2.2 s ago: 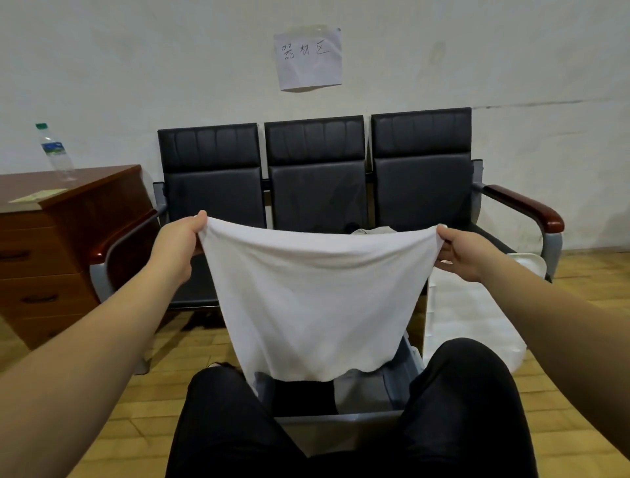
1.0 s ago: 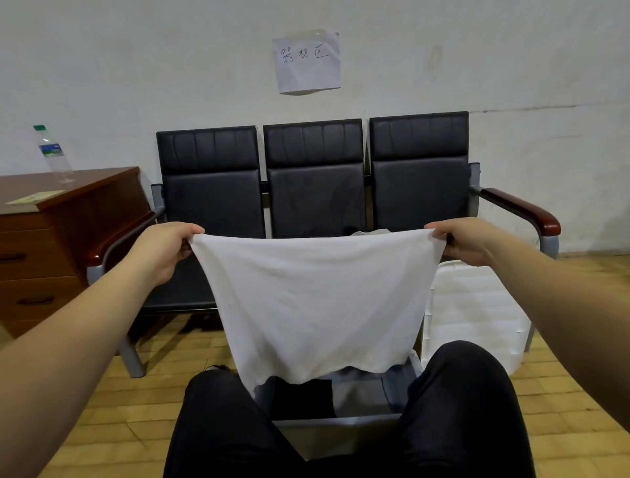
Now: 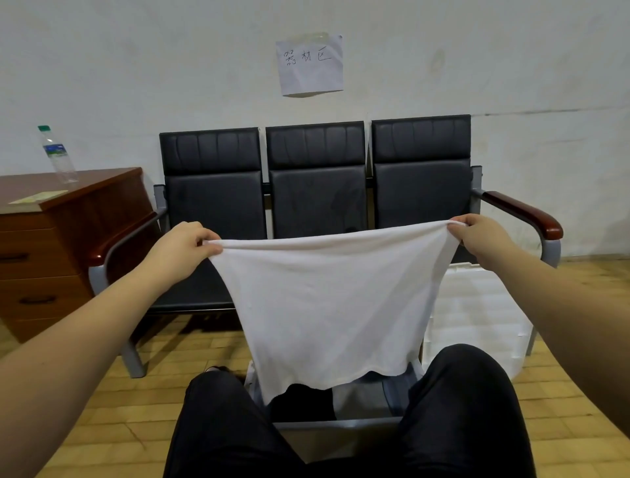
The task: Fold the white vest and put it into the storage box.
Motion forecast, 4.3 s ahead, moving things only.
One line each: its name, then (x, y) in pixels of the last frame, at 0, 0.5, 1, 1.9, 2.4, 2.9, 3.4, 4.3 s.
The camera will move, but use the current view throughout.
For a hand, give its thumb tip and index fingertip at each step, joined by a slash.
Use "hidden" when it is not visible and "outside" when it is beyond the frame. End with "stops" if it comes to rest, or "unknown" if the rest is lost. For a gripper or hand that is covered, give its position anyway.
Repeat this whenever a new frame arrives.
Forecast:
white vest: (330, 307) (326, 289) (320, 275) (335, 276) (337, 287) (349, 271) (339, 289) (333, 258)
left hand: (219, 242)/(220, 236) (212, 225)/(215, 230) (184, 177)/(189, 177) (331, 131)/(348, 128) (347, 152)/(354, 173) (319, 245)/(316, 246) (264, 234)/(265, 232) (288, 209)/(289, 209)
right hand: (450, 223)/(447, 224) (450, 217)/(450, 222) (455, 177)/(426, 180) (335, 150)/(330, 143) (325, 171)/(339, 161) (346, 159)/(361, 155) (383, 204)/(379, 196) (377, 206)/(382, 205)

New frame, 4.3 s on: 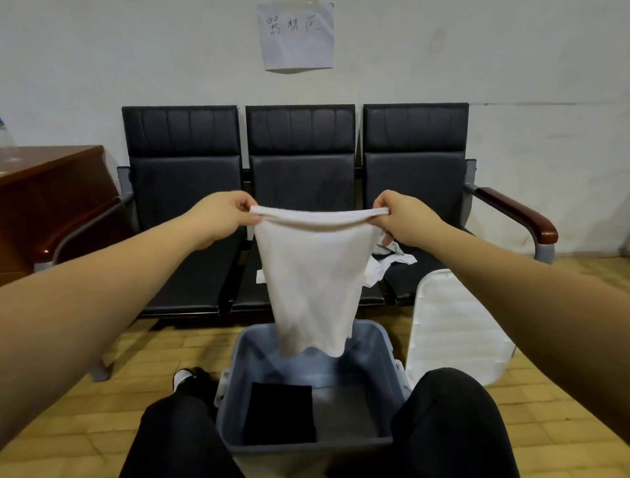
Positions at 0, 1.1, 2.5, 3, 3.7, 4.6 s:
white vest: (315, 276) (313, 239) (313, 275) (312, 275) (310, 284) (335, 264)
left hand: (262, 215)/(263, 215) (288, 201)/(286, 200) (285, 297)/(276, 301) (289, 301)/(287, 301) (289, 295)/(293, 293) (325, 249)/(323, 250)
right hand: (369, 214)/(374, 213) (347, 204)/(343, 202) (342, 292)/(350, 292) (339, 295)/(344, 301) (336, 311)/(330, 311) (340, 294)/(331, 292)

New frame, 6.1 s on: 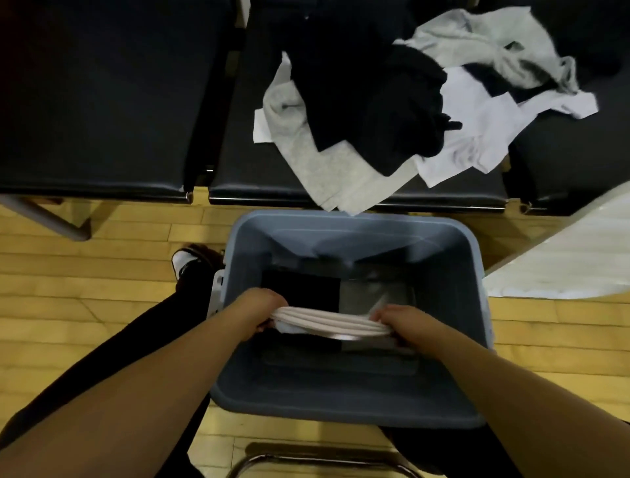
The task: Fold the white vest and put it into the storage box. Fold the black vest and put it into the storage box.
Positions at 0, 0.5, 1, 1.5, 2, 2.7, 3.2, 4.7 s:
white vest: (330, 322) (299, 301) (298, 308) (298, 299) stops
black vest: (366, 99) (366, 99) (366, 99) (366, 99) (366, 99) (370, 110) (370, 104) (574, 116)
left hand: (283, 311)/(281, 318) (261, 308)/(263, 305) (268, 333)/(261, 333) (291, 281)/(296, 288) (340, 140)/(341, 137) (362, 37)/outside (353, 20)/(349, 27) unknown
right hand: (378, 316)/(369, 323) (339, 323)/(329, 325) (335, 356)/(336, 349) (352, 313)/(349, 318) (419, 152)/(404, 139) (388, 50)/(407, 7) (380, 37)/(392, 28) unknown

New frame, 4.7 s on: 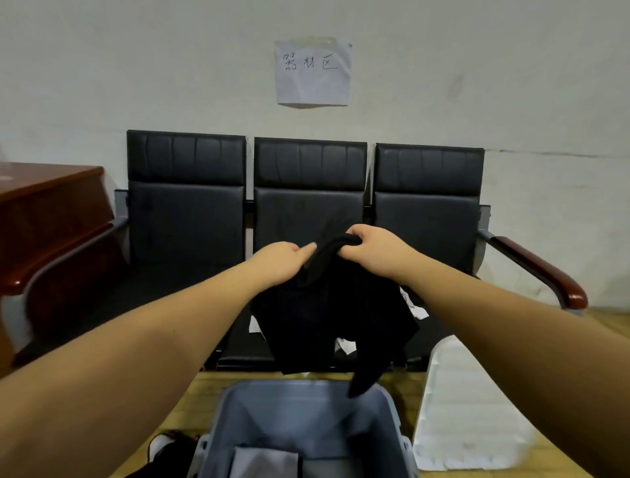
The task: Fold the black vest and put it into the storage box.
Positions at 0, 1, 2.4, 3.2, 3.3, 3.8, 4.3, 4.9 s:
black vest: (330, 310) (343, 327) (290, 403) (284, 379) (309, 374) (384, 414) (360, 391) (393, 423)
left hand: (318, 244)/(304, 268) (246, 231)/(259, 230) (312, 219)/(320, 230) (246, 223)/(230, 256) (255, 232)/(241, 256) (364, 369)/(337, 342) (365, 352)/(336, 309) (307, 350)/(293, 367)
right hand: (338, 249)/(342, 248) (372, 270)/(384, 274) (318, 256)/(311, 251) (386, 234)/(364, 243) (388, 217)/(361, 230) (397, 187)/(377, 212) (418, 175)/(399, 197) (451, 176)/(440, 202)

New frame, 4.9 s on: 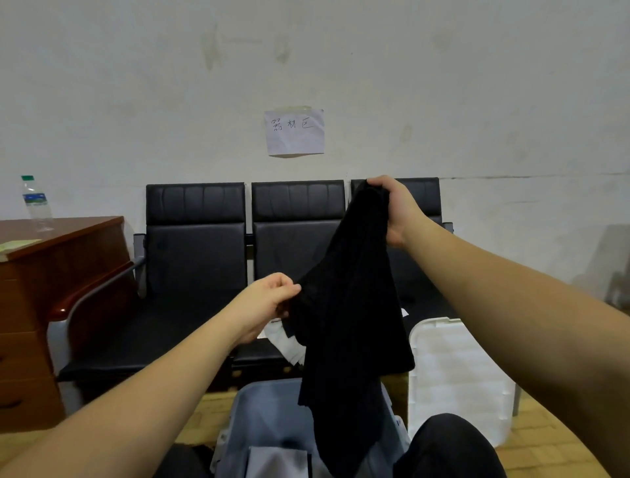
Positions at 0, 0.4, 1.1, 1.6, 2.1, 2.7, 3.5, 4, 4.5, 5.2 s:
black vest: (352, 320) (323, 321) (309, 332) (275, 323) (307, 329) (315, 332) (291, 328) (299, 341) (307, 361) (275, 346)
left hand: (301, 287)/(293, 294) (289, 220)/(298, 217) (287, 178)/(276, 157) (231, 189)/(235, 178) (244, 209)/(246, 195) (234, 190)/(241, 203) (243, 181)/(248, 183) (305, 203)/(311, 202) (309, 221)/(315, 220) (252, 184)/(258, 184)
right hand: (366, 184)/(361, 197) (339, 216)/(339, 228) (319, 273)/(316, 293) (354, 210)/(351, 206) (359, 198)/(353, 190) (369, 200)/(364, 196) (352, 198)/(352, 196) (302, 194)/(305, 197) (309, 204)/(309, 216) (334, 338)/(342, 346)

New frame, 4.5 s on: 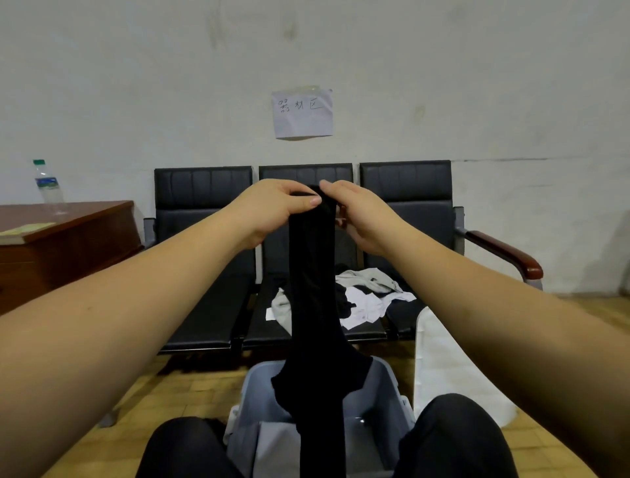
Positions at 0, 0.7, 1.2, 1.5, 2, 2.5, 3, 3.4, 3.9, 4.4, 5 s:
black vest: (317, 340) (285, 326) (303, 349) (305, 333) (323, 344) (341, 316) (303, 346) (284, 334) (305, 313) (295, 345) (297, 302)
left hand: (319, 201)/(325, 200) (261, 163)/(267, 163) (266, 169)/(270, 169) (277, 179)/(278, 176) (301, 282)/(303, 311) (312, 299)/(320, 292) (248, 262)/(258, 261) (185, 218)/(193, 218) (166, 225)/(169, 223) (163, 250)/(182, 244) (173, 227)/(176, 227)
right hand: (319, 184)/(319, 196) (343, 319)/(351, 327) (322, 289)/(310, 280) (300, 304)/(291, 305) (331, 223)/(322, 222) (344, 217)/(335, 213) (361, 228)/(345, 231) (415, 224)/(405, 229) (433, 224)/(425, 235) (435, 248)/(422, 242) (429, 234)/(429, 239)

